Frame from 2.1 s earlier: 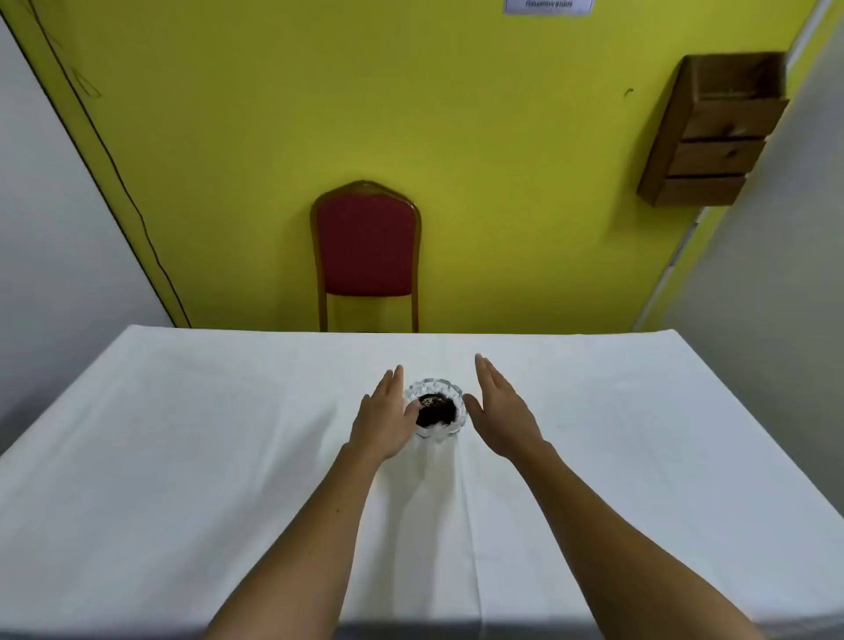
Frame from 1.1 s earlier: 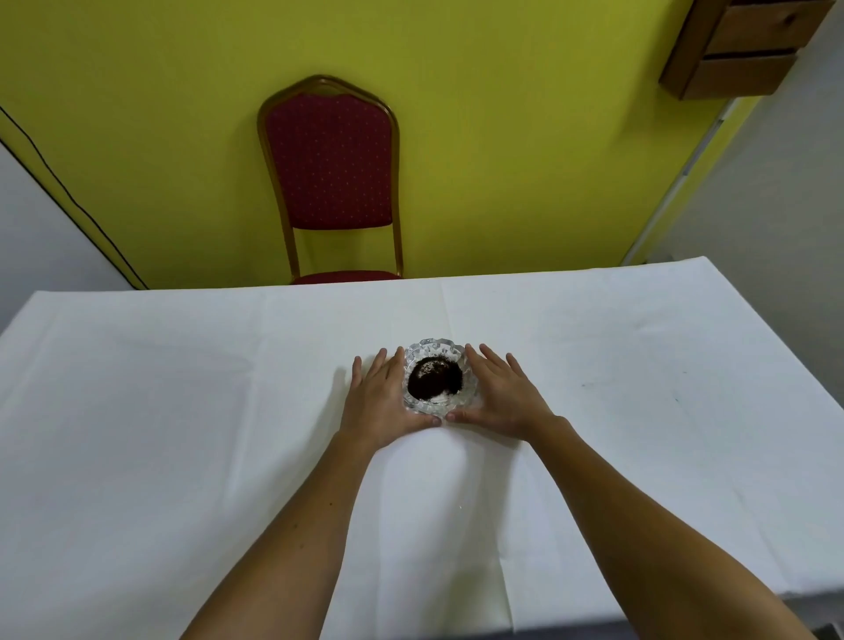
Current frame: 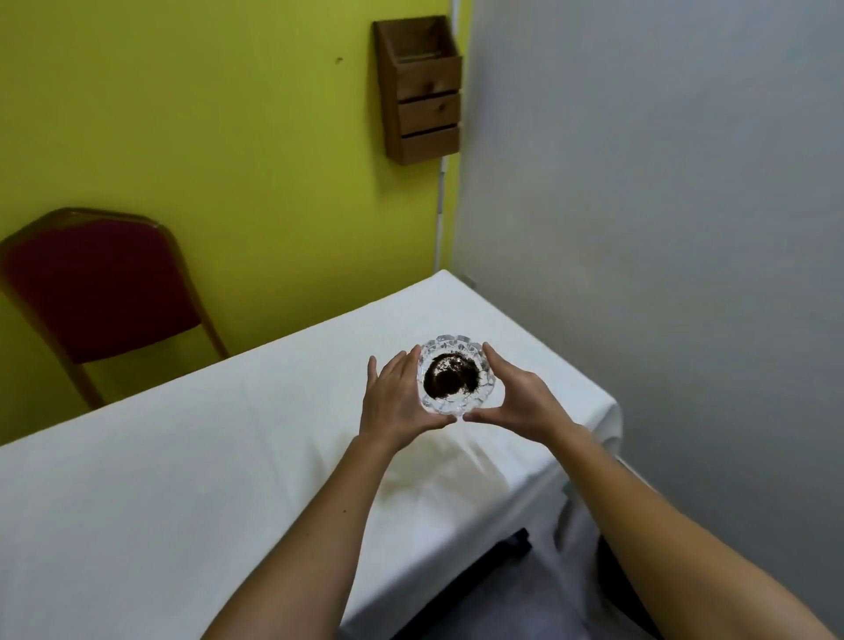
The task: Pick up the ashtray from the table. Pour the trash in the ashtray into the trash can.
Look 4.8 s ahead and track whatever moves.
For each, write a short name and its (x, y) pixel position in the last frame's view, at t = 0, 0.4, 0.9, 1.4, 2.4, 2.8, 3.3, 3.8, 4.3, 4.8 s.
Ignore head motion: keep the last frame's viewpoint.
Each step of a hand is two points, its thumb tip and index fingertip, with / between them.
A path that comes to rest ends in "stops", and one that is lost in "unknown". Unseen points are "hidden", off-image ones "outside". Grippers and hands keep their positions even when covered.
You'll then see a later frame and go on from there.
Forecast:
clear cut-glass ashtray: (455, 375) (700, 434) (819, 515) (808, 526) (740, 577) (728, 576) (729, 590) (736, 590) (730, 566) (722, 555)
left hand: (457, 414)/(416, 342) (697, 477)/(654, 384) (810, 552)/(771, 455) (799, 556)/(776, 474) (734, 601)/(718, 537) (720, 599)/(710, 536) (636, 559)/(646, 524) (633, 557)/(645, 524) (641, 552)/(653, 523) (639, 550)/(650, 519)
right hand: (464, 417)/(482, 341) (711, 486)/(747, 410) (818, 563)/outside (797, 564)/outside (764, 591)/(777, 570) (754, 591)/(761, 572) (757, 607)/(767, 592) (759, 593)/(762, 572) (741, 569)/(728, 552) (721, 558)/(710, 545)

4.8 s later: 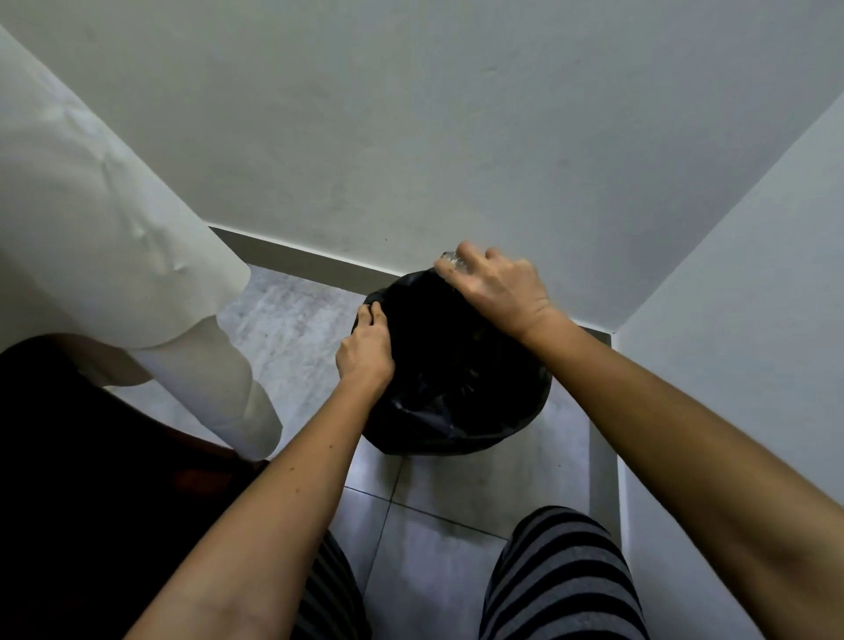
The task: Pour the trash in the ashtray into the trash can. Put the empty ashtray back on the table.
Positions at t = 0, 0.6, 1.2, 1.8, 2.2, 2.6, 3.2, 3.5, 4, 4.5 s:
clear cut-glass ashtray: (464, 273) (461, 285) (484, 309) (479, 314) (461, 312) (446, 211) hidden hidden hidden hidden
left hand: (373, 357)/(368, 301) (375, 357)/(367, 303) (363, 359)/(357, 307) (484, 358)/(429, 281) (466, 355)/(425, 291) (453, 273)/(382, 186) unknown
right hand: (463, 278)/(445, 272) (460, 293)/(447, 291) (520, 300)/(516, 268) (500, 300)/(510, 270) (471, 357)/(484, 280) (465, 265)/(471, 170) unknown

